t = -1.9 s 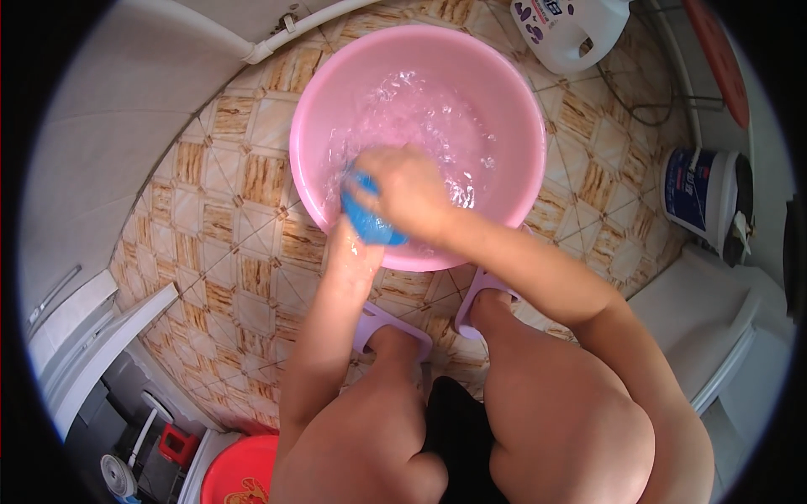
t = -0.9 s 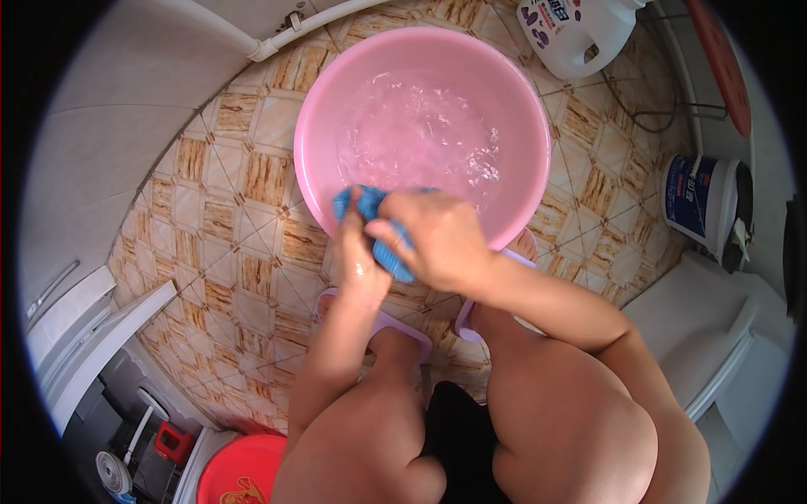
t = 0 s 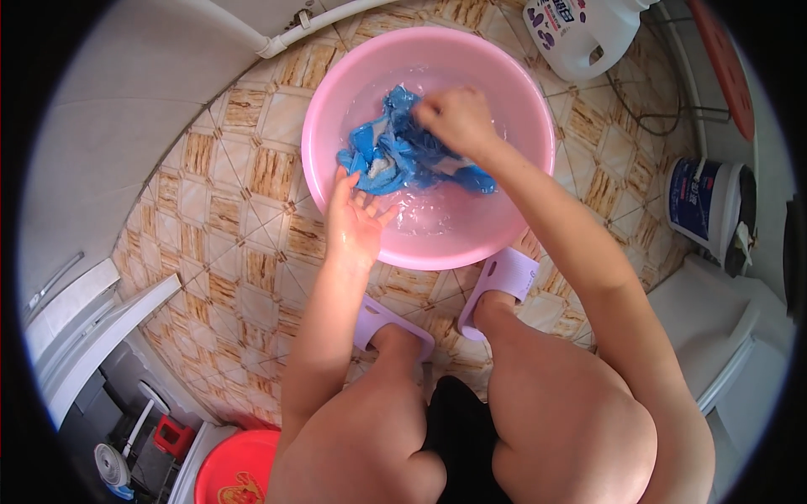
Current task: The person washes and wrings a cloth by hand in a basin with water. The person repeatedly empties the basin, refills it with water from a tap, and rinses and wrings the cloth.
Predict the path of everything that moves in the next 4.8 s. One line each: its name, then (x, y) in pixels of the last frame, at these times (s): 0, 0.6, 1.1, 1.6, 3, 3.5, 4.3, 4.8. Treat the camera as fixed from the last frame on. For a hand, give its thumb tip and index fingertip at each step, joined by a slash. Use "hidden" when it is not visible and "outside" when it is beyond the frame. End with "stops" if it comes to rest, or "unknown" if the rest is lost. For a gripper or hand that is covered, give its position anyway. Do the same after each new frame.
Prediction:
blue and white striped cloth: (403, 151) (391, 187) (395, 183) (406, 210) (355, 202) (405, 163) (399, 157) (414, 165)
left hand: (355, 173)/(350, 165) (361, 165)/(402, 155) (354, 166)/(389, 151) (371, 175)/(396, 166) (344, 189)/(371, 172) (335, 172)/(351, 166) (356, 184)/(337, 151) (393, 157)/(386, 138)
right hand: (419, 133)/(418, 100) (366, 237)/(382, 216) (392, 205)/(411, 183) (410, 185)/(407, 205) (371, 196)/(368, 177) (442, 117)/(452, 99) (437, 142)/(440, 124) (441, 132)/(441, 127)

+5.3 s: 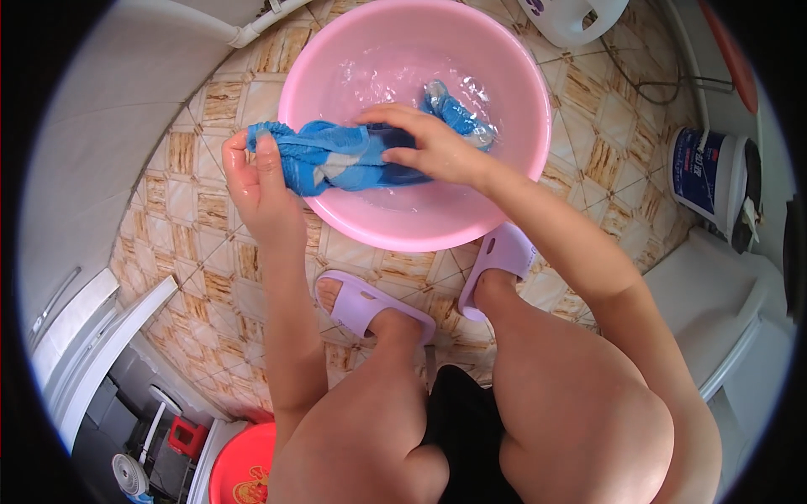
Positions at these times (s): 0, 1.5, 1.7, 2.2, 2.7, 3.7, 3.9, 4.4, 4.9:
blue and white striped cloth: (353, 154) (400, 129) (392, 142) (386, 142) (390, 143) (355, 190) (379, 159) (403, 199) (347, 224)
left hand: (261, 138)/(263, 133) (306, 152)/(309, 145) (303, 154)/(305, 146) (306, 154)/(308, 145) (305, 156)/(308, 148) (348, 173)/(371, 150) (330, 172)/(350, 150) (358, 190)/(375, 163) (311, 213)/(324, 179)
right hand: (388, 149)/(371, 130) (353, 170)/(355, 169) (384, 128)/(381, 135) (418, 93)/(417, 89) (434, 71)/(438, 77) (318, 307)/(315, 259) (320, 256)/(322, 224) (448, 139)/(407, 137) (343, 276)/(348, 244)

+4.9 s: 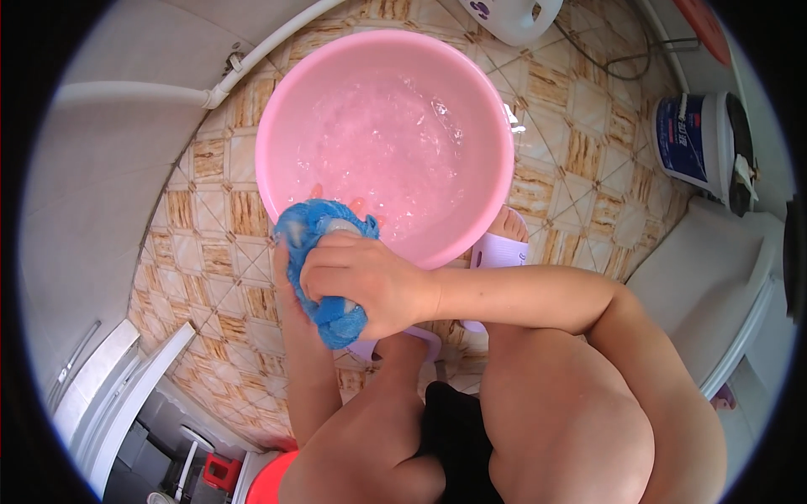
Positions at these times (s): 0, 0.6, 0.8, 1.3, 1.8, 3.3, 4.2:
blue and white striped cloth: (328, 265) (359, 242) (366, 237) (342, 230) (360, 242) (304, 324) (222, 332)
left hand: (297, 258)/(305, 225) (353, 251)/(337, 226) (364, 240)/(347, 217) (327, 232)/(308, 198) (342, 222)/(349, 192) (342, 295)/(332, 276) (396, 413)/(378, 364)
right hand: (329, 311)/(327, 285) (351, 211)/(358, 222) (367, 196)/(385, 185) (381, 195)/(360, 172) (372, 290)/(364, 286) (452, 173)/(441, 150) (525, 145)/(515, 167)

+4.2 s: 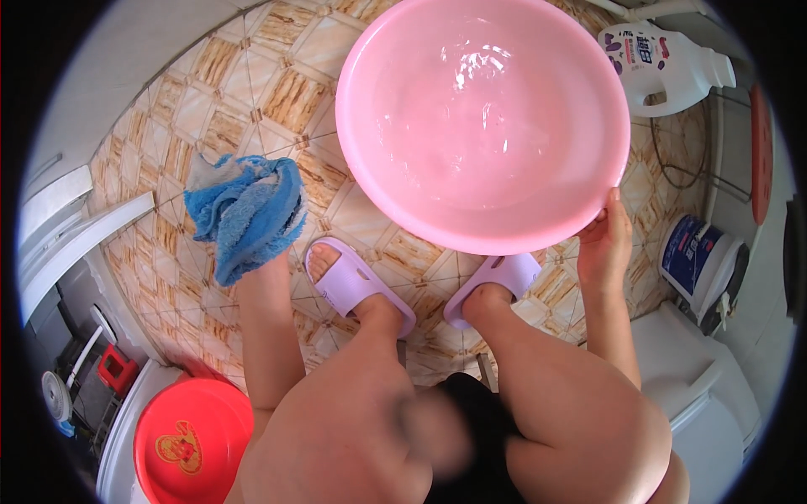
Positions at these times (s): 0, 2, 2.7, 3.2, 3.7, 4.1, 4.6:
blue and white striped cloth: (248, 212) (260, 210) (264, 208) (262, 207) (257, 198) (254, 200) (257, 185)
pink plastic basin: (483, 120) (483, 97) (476, 90) (439, 71) (469, 71) (513, 35) (486, 51)
left hand: (487, 394)/(480, 333) (431, 437)/(446, 359) (430, 413)/(439, 340) (431, 418)/(428, 355) (417, 353)/(415, 300) (328, 235)/(352, 203) (255, 159)/(289, 139)
right hand: (611, 193)/(594, 204) (602, 131)/(605, 131) (596, 108)/(600, 115) outside (548, 31)/outside (596, 74)/outside (625, 71)/(645, 44)

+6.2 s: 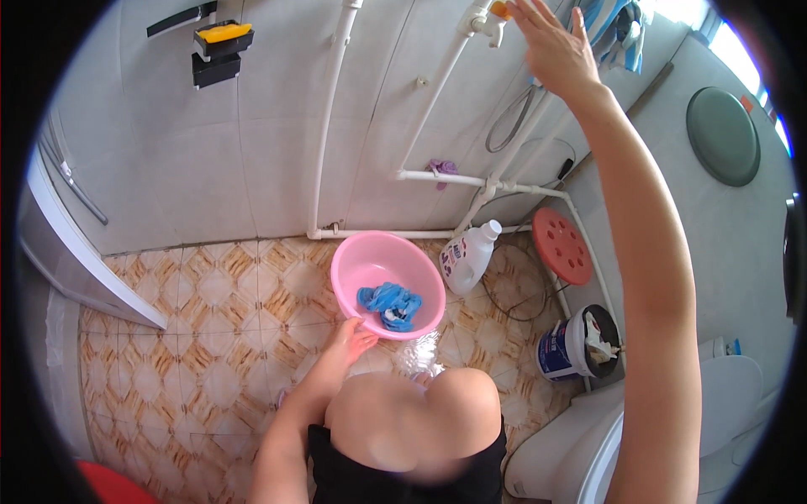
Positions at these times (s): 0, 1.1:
pink plastic basin: (387, 285) (389, 303)
left hand: (361, 317)/(365, 322) (349, 325)/(365, 340)
right hand: (547, 46)/(518, 0) (511, 127)/(518, 72)

